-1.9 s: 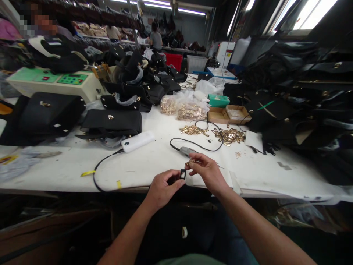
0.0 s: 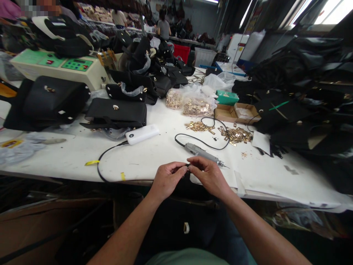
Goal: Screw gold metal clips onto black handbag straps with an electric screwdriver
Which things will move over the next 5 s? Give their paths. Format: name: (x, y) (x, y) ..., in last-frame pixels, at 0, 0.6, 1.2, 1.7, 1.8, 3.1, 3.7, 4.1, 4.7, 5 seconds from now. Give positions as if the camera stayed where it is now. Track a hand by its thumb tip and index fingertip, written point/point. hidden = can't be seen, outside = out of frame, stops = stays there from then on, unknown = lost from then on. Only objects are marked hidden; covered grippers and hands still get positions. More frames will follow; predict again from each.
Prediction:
black handbag: (183, 213) (186, 214) (185, 214) (185, 214) (185, 219) (190, 226) (189, 211) stops
gold metal clip: (188, 168) (189, 168) (189, 170) (190, 170) (191, 182) (191, 185) (190, 171) stops
left hand: (187, 168)/(188, 166) (189, 171)/(190, 171) (188, 173)/(189, 173) (188, 175)/(189, 170) (189, 192)/(192, 176) (187, 193)/(187, 197) (188, 182)/(188, 181) stops
right hand: (190, 167)/(186, 162) (191, 170)/(189, 166) (192, 173)/(191, 169) (194, 171)/(193, 168) (198, 181)/(194, 179) (197, 181)/(193, 177) (194, 170)/(190, 166) (194, 168)/(191, 167) (192, 167)/(190, 169) (194, 164)/(192, 164)

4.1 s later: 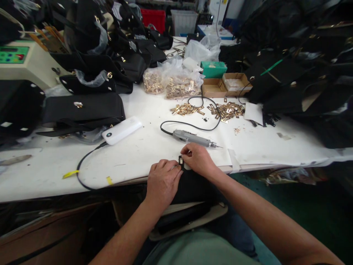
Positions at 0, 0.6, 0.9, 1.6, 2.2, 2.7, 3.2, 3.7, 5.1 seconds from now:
black handbag: (184, 200) (185, 198) (185, 200) (183, 198) (184, 200) (184, 200) (184, 200) (185, 200) (192, 180)
right hand: (185, 156)/(181, 156) (183, 156)/(181, 158) (185, 153)/(182, 153) (186, 164)/(183, 162) (184, 164)/(183, 163) (183, 164)/(183, 164) (184, 164)/(184, 164) (186, 165)/(184, 163) (195, 146)/(198, 136)

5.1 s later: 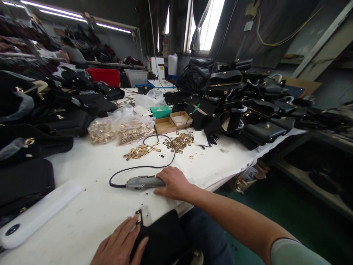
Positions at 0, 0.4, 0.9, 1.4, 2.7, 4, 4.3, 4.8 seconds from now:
black handbag: (156, 243) (156, 242) (150, 253) outside outside outside outside outside
gold metal backing plate: hidden hidden hidden (165, 174) (138, 225) (138, 222) stops
left hand: (145, 243)/(142, 225) (143, 241)/(141, 227) (141, 244)/(141, 228) (138, 245)/(141, 231) (138, 242)/(142, 231) (137, 242)/(142, 226) (136, 241)/(142, 224) (137, 239)/(142, 229)
right hand: (154, 194)/(157, 179) (180, 151)/(180, 152) (181, 151)/(181, 153) (164, 173)/(163, 167) (139, 218)/(136, 219) (142, 213)/(141, 218) (142, 213)/(142, 217) (144, 212)/(143, 215)

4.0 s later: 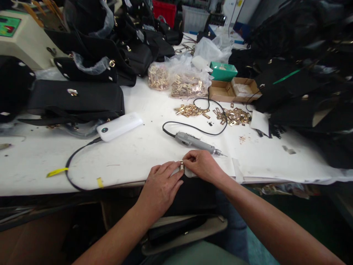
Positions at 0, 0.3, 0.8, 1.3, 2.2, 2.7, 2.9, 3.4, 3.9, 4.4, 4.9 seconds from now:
black handbag: (181, 211) (180, 208) (182, 206) (185, 205) (192, 191) (194, 194) (194, 193) (194, 193) (186, 211) (184, 214) (184, 213)
grey electric screwdriver: (196, 143) (196, 143) (196, 143) (196, 143) (198, 137) (302, 122) (292, 120) (280, 119) (255, 137) (212, 147) (216, 147)
left hand: (179, 180)/(185, 171) (180, 180)/(185, 171) (181, 178)/(185, 174) (182, 180)/(186, 172) (181, 181)/(188, 169) (185, 183)/(189, 170) (186, 185)/(188, 169) (184, 184)/(188, 168) stops
right hand: (185, 162)/(183, 165) (185, 162)/(184, 165) (186, 162)/(185, 164) (186, 161)/(185, 164) (199, 143)/(200, 138) (291, 115)/(284, 119) (281, 112)/(277, 116) (271, 111)/(266, 120) (248, 126)/(242, 136) (201, 140)/(201, 150) (204, 139)/(203, 150)

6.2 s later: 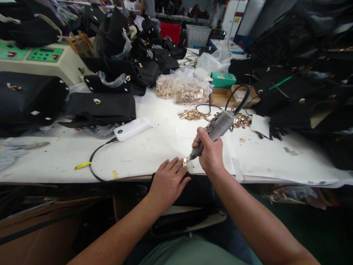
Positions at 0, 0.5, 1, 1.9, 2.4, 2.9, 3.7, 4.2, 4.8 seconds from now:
black handbag: (186, 203) (185, 202) (185, 203) (188, 195) (188, 193) (188, 194) (185, 202) stops
grey electric screwdriver: (212, 133) (200, 134) (189, 136) (282, 122) (273, 121) (272, 120) (213, 142) stops
right hand: (199, 129)/(199, 136) (184, 136)/(187, 145) (173, 141)/(181, 148) (269, 114)/(266, 125) (260, 114)/(258, 124) (260, 112)/(257, 123) (206, 133)/(206, 142) (203, 134)/(204, 144) (204, 135)/(204, 145)

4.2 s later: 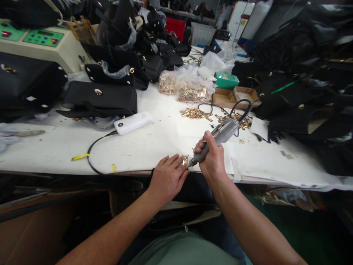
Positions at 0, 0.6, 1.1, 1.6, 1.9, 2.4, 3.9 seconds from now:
grey electric screwdriver: (215, 141) (217, 141) (216, 141) (215, 143) (215, 143) (220, 139) (182, 144)
right hand: (208, 132)/(207, 142) (209, 133)/(207, 143) (209, 134)/(207, 144) (206, 136)/(205, 147) (205, 137)/(204, 148) (207, 134)/(206, 145) (170, 154)/(178, 156)

